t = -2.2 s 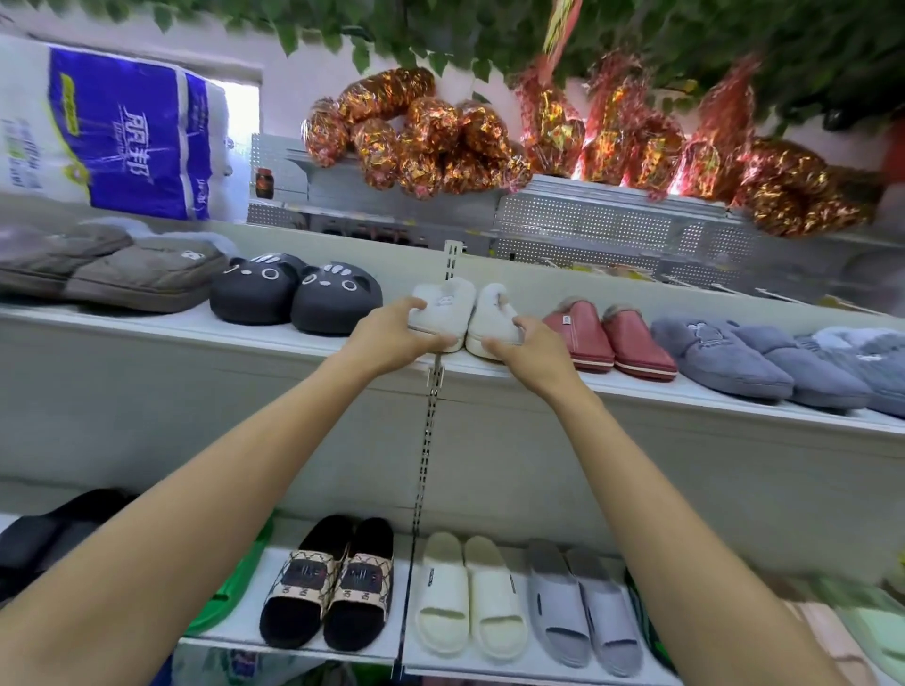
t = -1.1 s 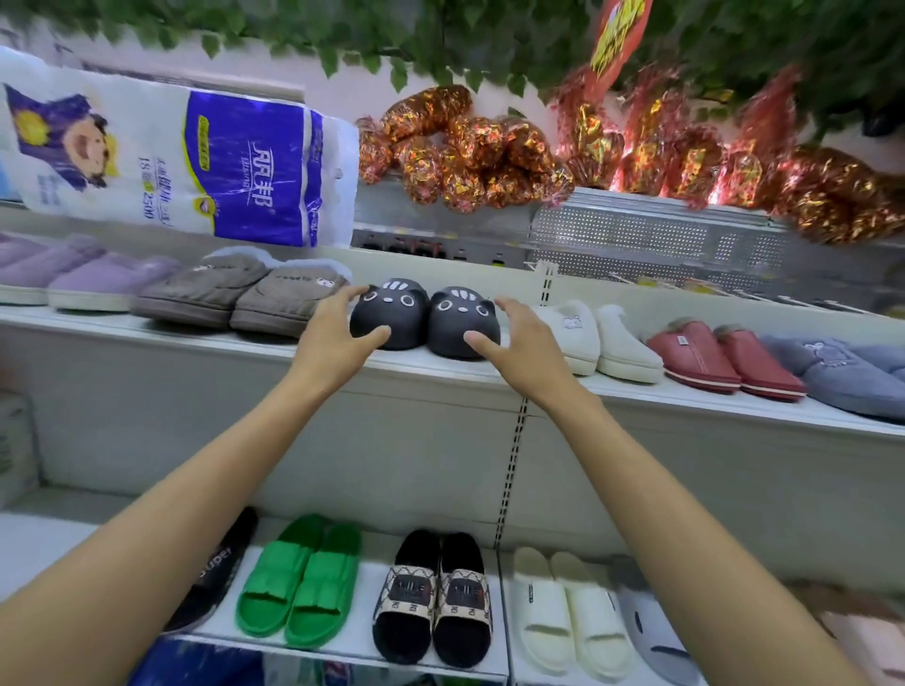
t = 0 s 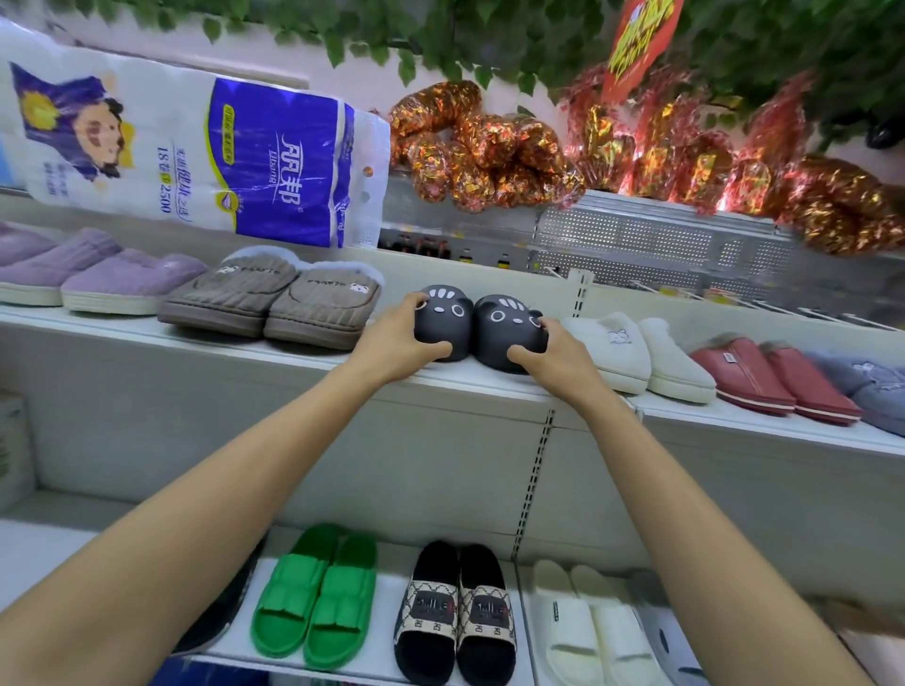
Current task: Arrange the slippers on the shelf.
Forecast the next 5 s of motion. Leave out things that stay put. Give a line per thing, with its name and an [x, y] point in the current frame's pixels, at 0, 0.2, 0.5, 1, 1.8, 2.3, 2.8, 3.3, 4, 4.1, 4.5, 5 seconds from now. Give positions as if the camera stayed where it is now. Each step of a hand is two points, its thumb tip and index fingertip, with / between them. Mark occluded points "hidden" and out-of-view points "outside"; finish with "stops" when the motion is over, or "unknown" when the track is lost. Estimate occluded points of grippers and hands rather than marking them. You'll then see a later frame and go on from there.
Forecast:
brown fur-lined slipper: [231, 294] [231, 294] [231, 294] [256, 286] [257, 283] [228, 287] stops
brown fur-lined slipper: [325, 304] [325, 304] [325, 304] [323, 297] [336, 297] [366, 311] stops
purple plush slipper: [54, 269] [54, 269] [54, 269] [54, 269] [54, 269] [54, 269] [54, 263] [56, 262] outside stops
purple plush slipper: [14, 245] [14, 245] [14, 245] [14, 245] [14, 245] [14, 245] [14, 245] [14, 245] outside outside outside outside
left hand: [446, 347]/[426, 297] [425, 341]/[417, 294] [291, 294]/[301, 252] [226, 310]/[217, 270] [240, 311]/[237, 281] [90, 272]/[104, 241] [21, 286]/[36, 253] [29, 284]/[52, 251] outside outside outside outside
right hand: [511, 350]/[530, 325] [513, 351]/[530, 330] [411, 314]/[430, 282] [250, 321]/[312, 301] [262, 324]/[322, 300] [177, 288]/[204, 262] [62, 288]/[137, 272] [84, 286]/[143, 284] outside outside outside outside

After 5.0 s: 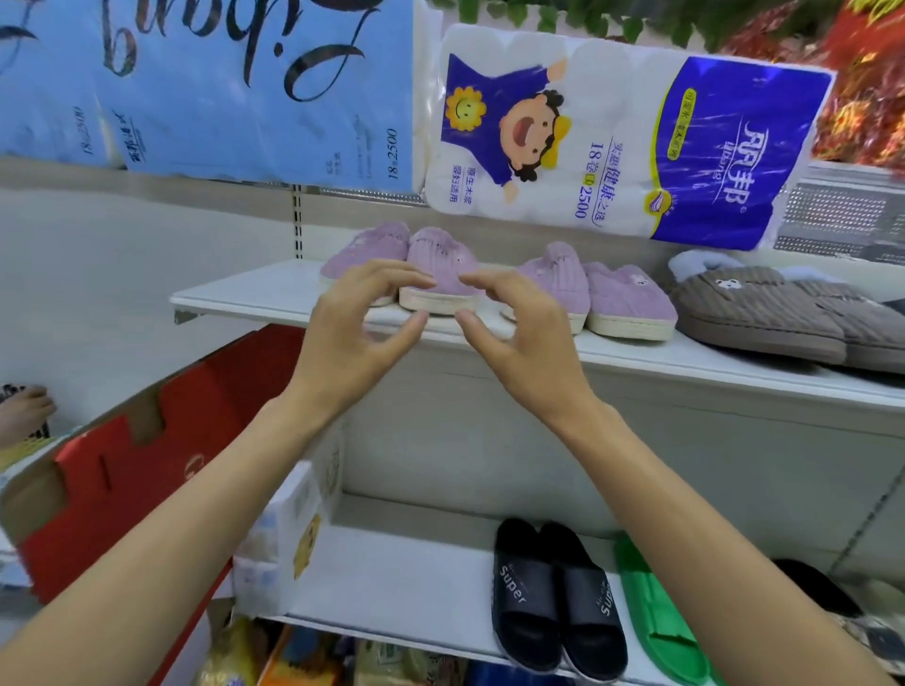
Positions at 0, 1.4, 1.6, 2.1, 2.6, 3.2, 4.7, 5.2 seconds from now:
black Super slide: [587, 598] [578, 592] [576, 589] [581, 590] [575, 581] stops
bright green slide: [718, 620] [718, 620] [718, 620] [718, 620] [717, 616] [702, 603] [688, 598] [688, 598]
left hand: [422, 311]/[428, 285] [551, 666]/[534, 589] [549, 654]/[532, 581] [574, 625]/[567, 579] [697, 659]/[668, 594] [701, 665]/[651, 589] outside/[815, 630] outside/[805, 623]
right hand: [463, 311]/[466, 279] [593, 668]/[602, 596] [590, 659]/[601, 589] [619, 647]/[620, 598] [735, 662]/[754, 617] [729, 667]/[738, 605] outside outside

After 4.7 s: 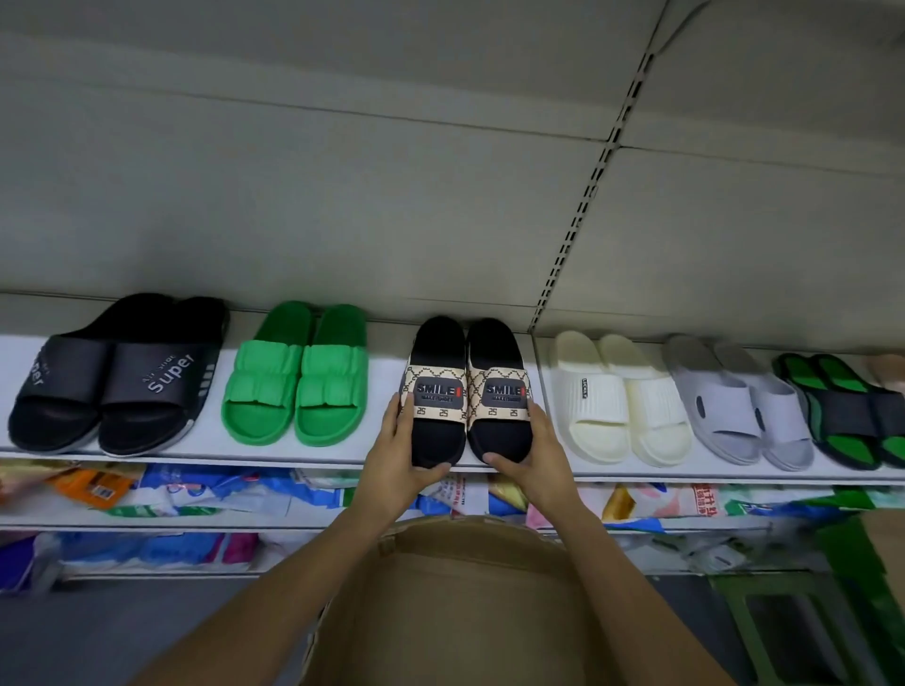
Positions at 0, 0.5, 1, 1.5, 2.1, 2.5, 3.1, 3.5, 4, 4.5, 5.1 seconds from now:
cream slide: [590, 396] [590, 396] [590, 396] [590, 396] [581, 385] [583, 387] [577, 382] stops
cream slide: [649, 400] [649, 400] [649, 400] [649, 400] [638, 392] [637, 388] [622, 387] stops
left hand: [450, 464]/[408, 390] [448, 456]/[409, 384] [565, 477]/[562, 440] [630, 471]/[620, 438] [612, 448]/[594, 393] [613, 445]/[595, 393] [778, 473]/[775, 433] [780, 470]/[758, 425] [768, 460]/[735, 405] [756, 461]/[730, 404] [814, 446]/[823, 415]
right hand: [479, 457]/[520, 400] [484, 456]/[514, 397] [613, 462]/[610, 430] [690, 466]/[688, 430] [656, 450]/[678, 400] [667, 441]/[680, 396] [820, 462]/[815, 422] [852, 474]/[848, 424] [808, 463]/[815, 404] [785, 451]/[805, 397] [865, 444]/[857, 409]

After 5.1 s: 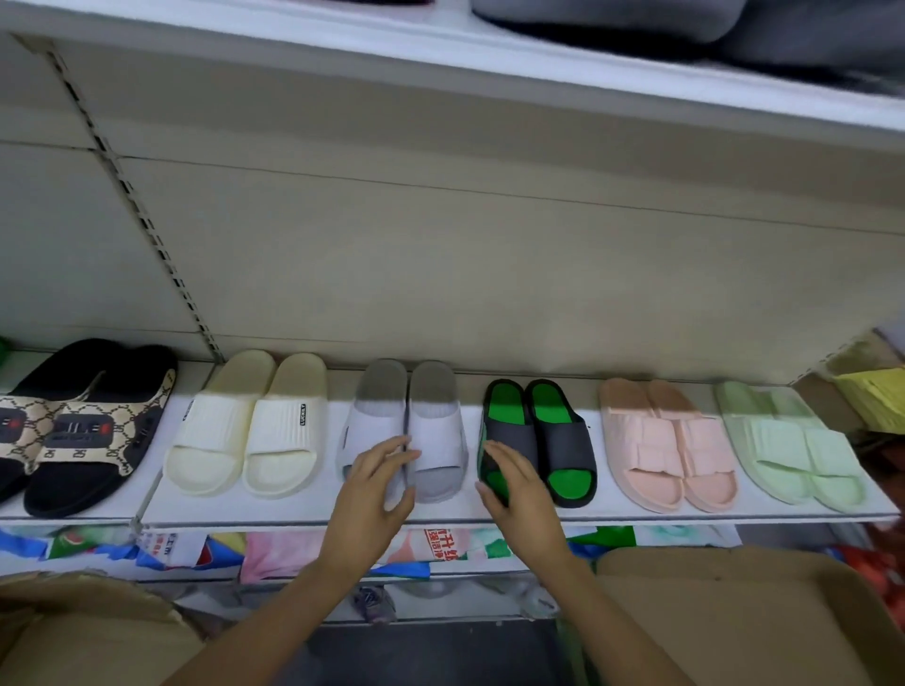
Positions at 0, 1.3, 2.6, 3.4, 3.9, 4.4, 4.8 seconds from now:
pink slide: [641, 444] [641, 444] [641, 444] [645, 443] [650, 431] [665, 431] [665, 431]
pink slide: [699, 446] [699, 446] [696, 445] [698, 444] [708, 433] [731, 434] [731, 434]
left hand: [412, 489]/[418, 453] [538, 486]/[501, 428] [658, 500]/[656, 459] [665, 501]/[652, 455] [672, 494]/[649, 443] [752, 489]/[743, 447] [808, 493]/[781, 443]
right hand: [480, 484]/[487, 443] [562, 493]/[595, 436] [716, 500]/[725, 460] [715, 505]/[726, 458] [720, 489]/[730, 444] [786, 480]/[781, 442] [840, 492]/[854, 452]

